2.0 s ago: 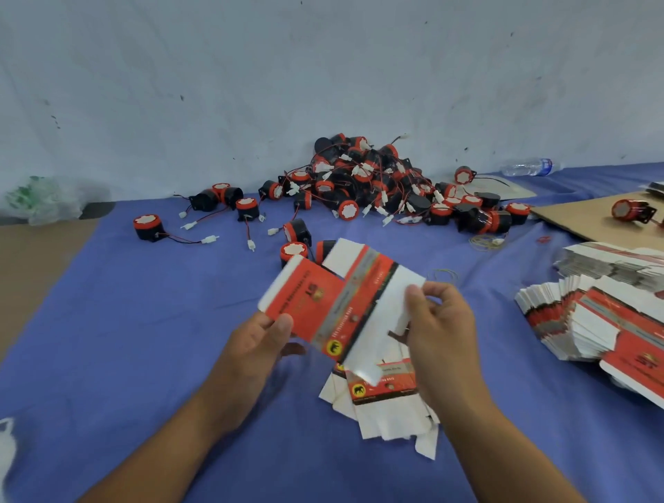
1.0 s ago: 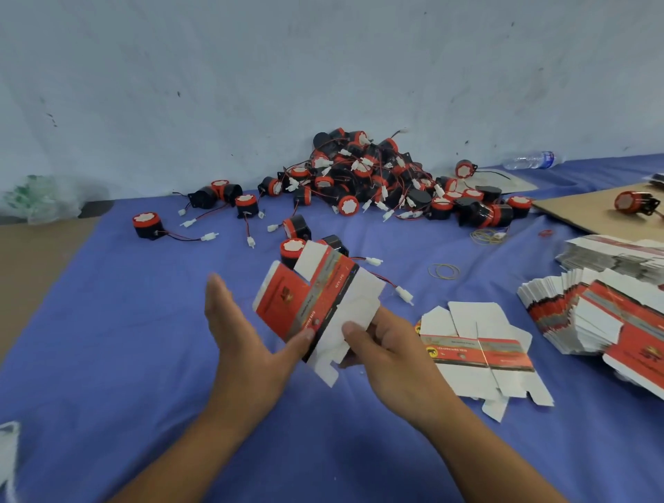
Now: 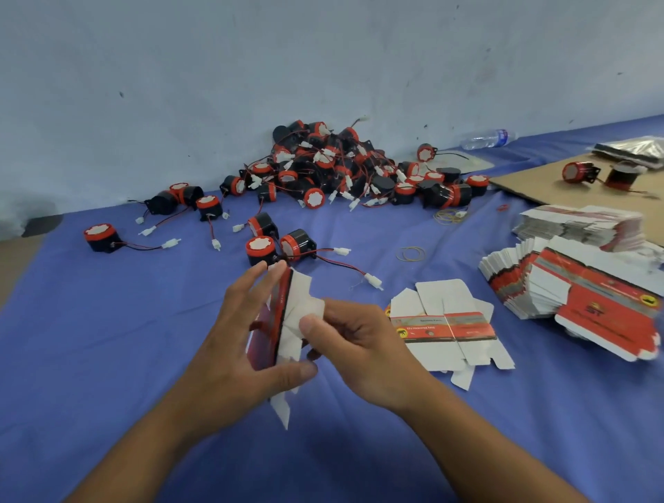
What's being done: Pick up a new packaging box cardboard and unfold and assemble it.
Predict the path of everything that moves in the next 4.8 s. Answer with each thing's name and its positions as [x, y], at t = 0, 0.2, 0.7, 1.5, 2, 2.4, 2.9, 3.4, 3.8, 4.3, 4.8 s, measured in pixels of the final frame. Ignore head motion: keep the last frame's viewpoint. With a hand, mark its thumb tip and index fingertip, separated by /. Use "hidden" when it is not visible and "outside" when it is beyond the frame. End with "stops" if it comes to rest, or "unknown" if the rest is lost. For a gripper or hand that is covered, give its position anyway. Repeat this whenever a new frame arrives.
red and white packaging box: [282, 332] [291, 326] [292, 317] [314, 327] [305, 361] [289, 349] [310, 329] [290, 329] [294, 304] [297, 323] [307, 326]
left hand: [315, 373]/[283, 264] [296, 345]/[294, 271] [262, 332]/[287, 240] [288, 357]/[304, 280] [313, 352]/[311, 315] [280, 317]/[295, 313] [313, 332]/[300, 275] [270, 295]/[282, 275] [336, 347]/[306, 276] [333, 365]/[268, 242] [328, 352]/[291, 287]
right hand: [308, 309]/[297, 334] [315, 307]/[302, 329] [337, 300]/[331, 305] [322, 332]/[327, 271] [308, 335]/[293, 314] [298, 333]/[279, 301] [322, 295]/[298, 303] [301, 319]/[282, 302] [311, 295]/[288, 281] [299, 319]/[288, 280] [305, 323]/[291, 286]

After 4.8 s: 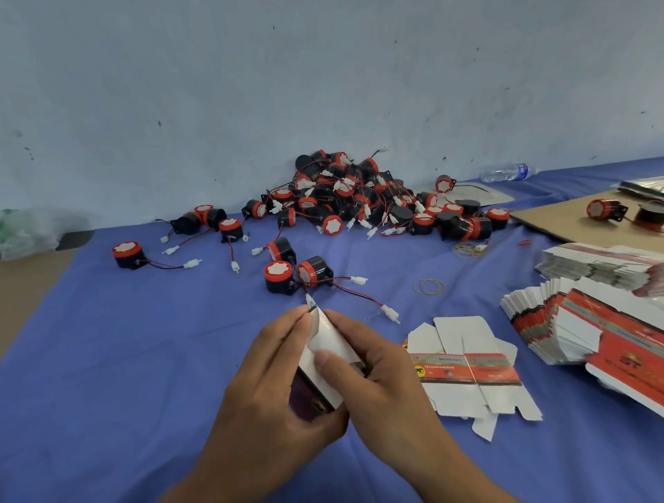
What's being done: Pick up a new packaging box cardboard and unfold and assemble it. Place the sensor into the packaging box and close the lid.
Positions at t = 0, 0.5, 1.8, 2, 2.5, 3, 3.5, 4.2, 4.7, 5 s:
red and white packaging box: [323, 361] [316, 368] [315, 370] [307, 362] [322, 345] [317, 369] [327, 349] [282, 340] [300, 351] [308, 353]
red and black wired sensor: [314, 272] [314, 272] [314, 272] [314, 272] [314, 272] [314, 272] [314, 272] [308, 271] [397, 214] [375, 239]
left hand: [344, 391]/[309, 319] [347, 392]/[304, 321] [348, 392]/[310, 334] [343, 383]/[299, 321] [306, 322]/[301, 286] [315, 379]/[291, 366] [311, 377]/[296, 330] [283, 370]/[263, 333] [295, 384]/[285, 338] [300, 384]/[288, 340]
right hand: [321, 358]/[308, 318] [324, 347]/[308, 312] [325, 355]/[306, 326] [324, 336]/[308, 313] [323, 396]/[305, 311] [308, 399]/[337, 350] [335, 369]/[337, 339] [300, 268]/[302, 251] [405, 198]/[407, 184] [394, 218]/[364, 219]

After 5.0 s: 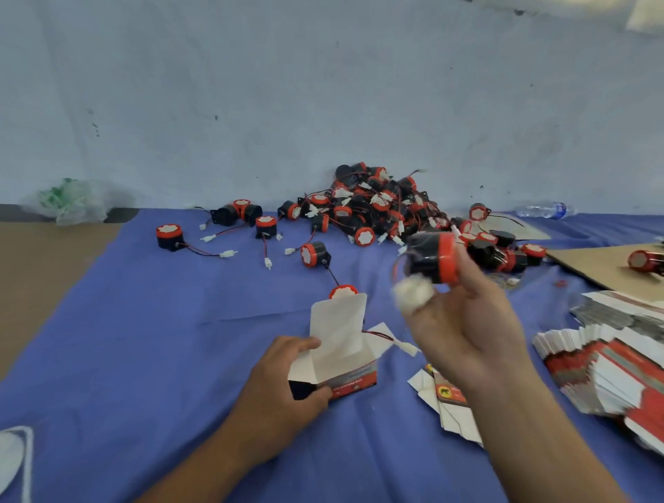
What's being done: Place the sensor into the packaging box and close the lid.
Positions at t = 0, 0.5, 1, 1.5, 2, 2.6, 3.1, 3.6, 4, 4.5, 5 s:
red and white packaging box: [340, 358] [324, 360] [326, 362] [330, 361] [320, 363] [308, 375] [313, 374] [327, 368] [324, 367] [318, 373] [314, 374]
red and black wired sensor: [433, 257] [346, 331] [344, 349] [337, 362] [330, 365] hidden hidden [347, 360] [336, 359] hidden hidden
left hand: [328, 387]/[322, 342] [327, 389]/[322, 337] [316, 392]/[321, 351] [304, 354]/[313, 343] [317, 369]/[319, 388] [318, 392]/[308, 383] [295, 419]/[324, 373] [315, 362]/[330, 343] [319, 356]/[320, 327] [302, 370]/[332, 337] [316, 379]/[321, 345]
right hand: [453, 239]/[423, 236] [332, 346]/[332, 300] [331, 351]/[342, 337] [334, 349]/[336, 364] [323, 339]/[313, 319] [301, 371]/[314, 357] [314, 364]/[304, 373] [332, 360]/[331, 350] [326, 354]/[335, 318] [328, 366]/[327, 333] [327, 369]/[326, 344]

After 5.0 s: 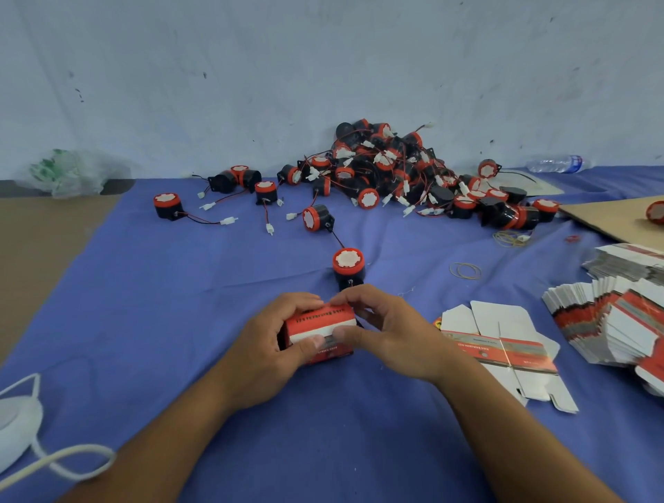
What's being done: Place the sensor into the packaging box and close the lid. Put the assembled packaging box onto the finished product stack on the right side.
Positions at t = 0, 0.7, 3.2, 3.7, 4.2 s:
small bundle of flat box blanks: [499, 352] [499, 352] [499, 352] [528, 304] [550, 303]
left hand: [322, 337]/[326, 305] [303, 325]/[322, 301] unknown
right hand: [332, 328]/[330, 303] [336, 322]/[320, 313] unknown

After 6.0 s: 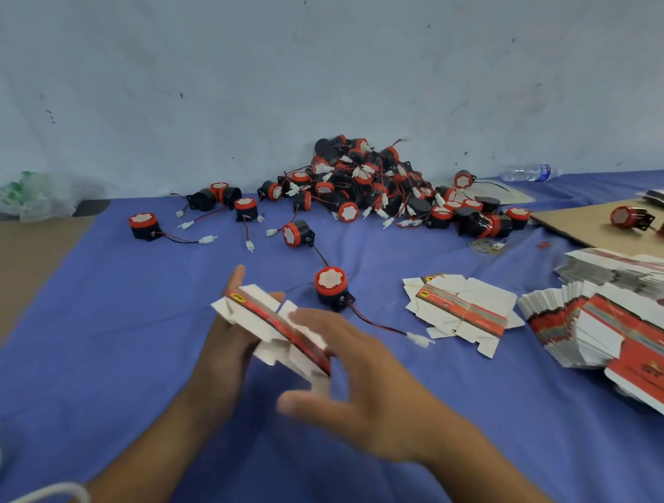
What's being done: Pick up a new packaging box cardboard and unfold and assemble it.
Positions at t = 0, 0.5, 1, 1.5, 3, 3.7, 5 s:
red and white packaging box: [278, 332] [305, 340] [313, 343] [346, 335] [323, 341] [329, 341] [323, 335]
right hand: [279, 394]/[281, 323] [302, 371]/[305, 298] [325, 358]/[327, 291] [353, 303]/[336, 300] [368, 308]/[319, 308] [357, 301]/[336, 313] [358, 288]/[328, 313]

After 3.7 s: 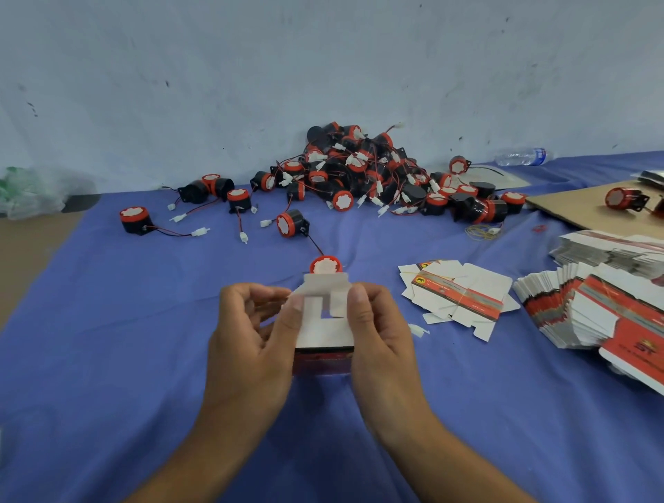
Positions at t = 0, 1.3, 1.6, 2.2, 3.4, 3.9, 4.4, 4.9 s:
left hand: [294, 291]/[282, 290] [335, 349]/[324, 296] [345, 362]/[335, 300] [349, 365]/[321, 288] [344, 361]/[309, 284] [343, 349]/[307, 283] [337, 348]/[296, 284] [336, 360]/[311, 287]
right hand: [349, 286]/[329, 299] [350, 272]/[321, 300] [330, 312]/[324, 298] [333, 311]/[314, 310] [341, 295]/[312, 294] [325, 301]/[317, 269] [324, 306]/[312, 271] [329, 302]/[313, 281]

